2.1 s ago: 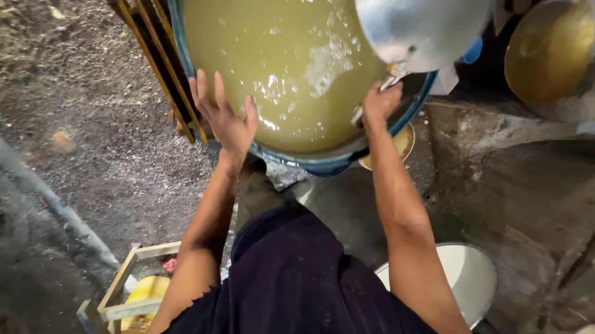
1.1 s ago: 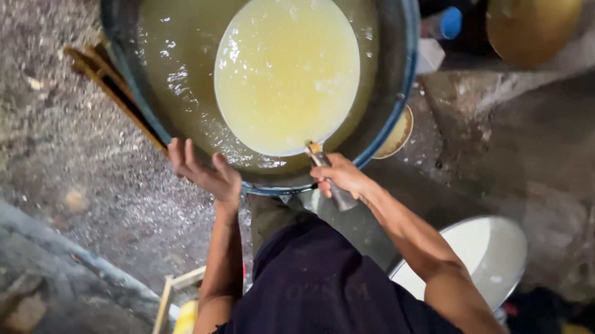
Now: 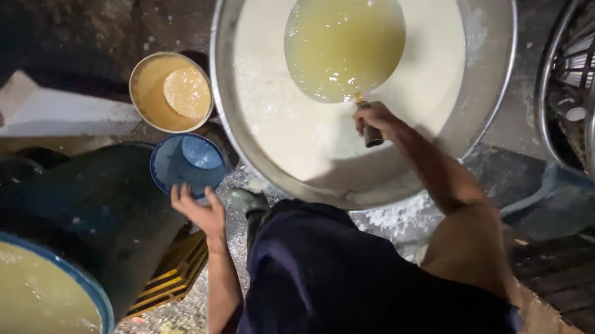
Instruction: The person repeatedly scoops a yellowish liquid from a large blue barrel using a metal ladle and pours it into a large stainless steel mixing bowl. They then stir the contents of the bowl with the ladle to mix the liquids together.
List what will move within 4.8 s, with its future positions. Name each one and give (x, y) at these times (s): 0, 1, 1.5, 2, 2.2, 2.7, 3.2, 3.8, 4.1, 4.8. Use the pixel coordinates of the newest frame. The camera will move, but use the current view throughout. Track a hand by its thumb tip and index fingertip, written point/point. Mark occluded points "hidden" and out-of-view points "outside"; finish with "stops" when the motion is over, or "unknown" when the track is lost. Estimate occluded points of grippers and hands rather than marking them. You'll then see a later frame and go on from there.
large metal ladle: (346, 54) (365, 62) (449, 99) (550, 114) (383, 37) outside (57, 266) (19, 296) (61, 232) (356, 37)
left hand: (207, 188)/(185, 183) (259, 118)/(225, 104) (265, 122)/(228, 106) (202, 177)/(171, 167) (152, 233)/(121, 239) outside outside outside outside (231, 184)/(214, 176)
right hand: (355, 116)/(358, 119) (358, 103)/(361, 103) (408, 140)/(413, 139) (460, 133)/(478, 128) (327, 127)/(336, 124) (25, 242)/(24, 235) (102, 265)/(104, 259) (85, 309)/(89, 303) (144, 269)/(148, 265) (361, 110)/(363, 113)

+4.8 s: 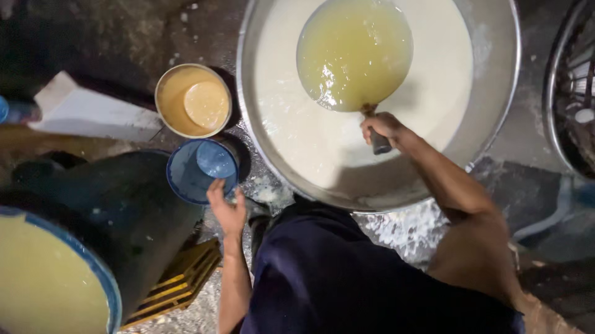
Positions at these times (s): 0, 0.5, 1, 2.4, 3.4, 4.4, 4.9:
large metal ladle: (356, 59) (374, 52) (391, 63) (364, 64) (335, 109) (433, 141) (469, 125)
left hand: (238, 189)/(222, 181) (278, 120)/(245, 106) (278, 115)/(244, 104) (262, 134)/(238, 115) stops
right hand: (361, 125)/(363, 128) (363, 101)/(366, 101) (379, 105)/(382, 105) (364, 110)/(376, 107) (356, 150)/(367, 146) (457, 172)/(463, 168) (524, 162)/(528, 154)

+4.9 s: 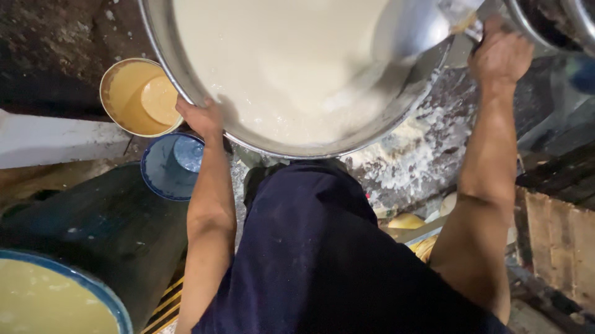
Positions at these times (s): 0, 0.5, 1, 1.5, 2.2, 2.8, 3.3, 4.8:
large metal ladle: (420, 23) (371, 22) (392, 53) (355, 102) (254, 77) outside hidden (268, 100)
left hand: (206, 100)/(177, 92) (202, 102)/(179, 92) (201, 102)/(178, 93) (199, 99)/(182, 90) (193, 94)/(187, 91) (195, 94)/(190, 92) (194, 97)/(186, 93) (190, 92)/(187, 94)
right hand: (487, 44)/(489, 34) (447, 24)/(448, 23) (418, 71)/(432, 75) (375, 145)/(381, 141) (288, 143)/(292, 137) outside/(274, 1) unknown

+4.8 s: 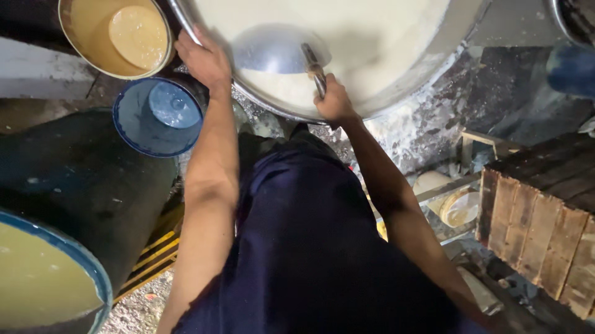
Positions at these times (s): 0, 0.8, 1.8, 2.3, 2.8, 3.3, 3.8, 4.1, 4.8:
large metal ladle: (284, 51) (355, 92) (484, 79) (493, 62) (451, 42) (443, 42) (419, 37) (401, 24) outside
right hand: (317, 95)/(324, 81) (395, 125)/(399, 108) (567, 115)/(561, 98) (555, 96)/(569, 102) (436, 42)/(450, 46) (410, 54)/(419, 55) (384, 65)/(389, 61) (368, 56)/(372, 60) (323, 24)/(334, 24)

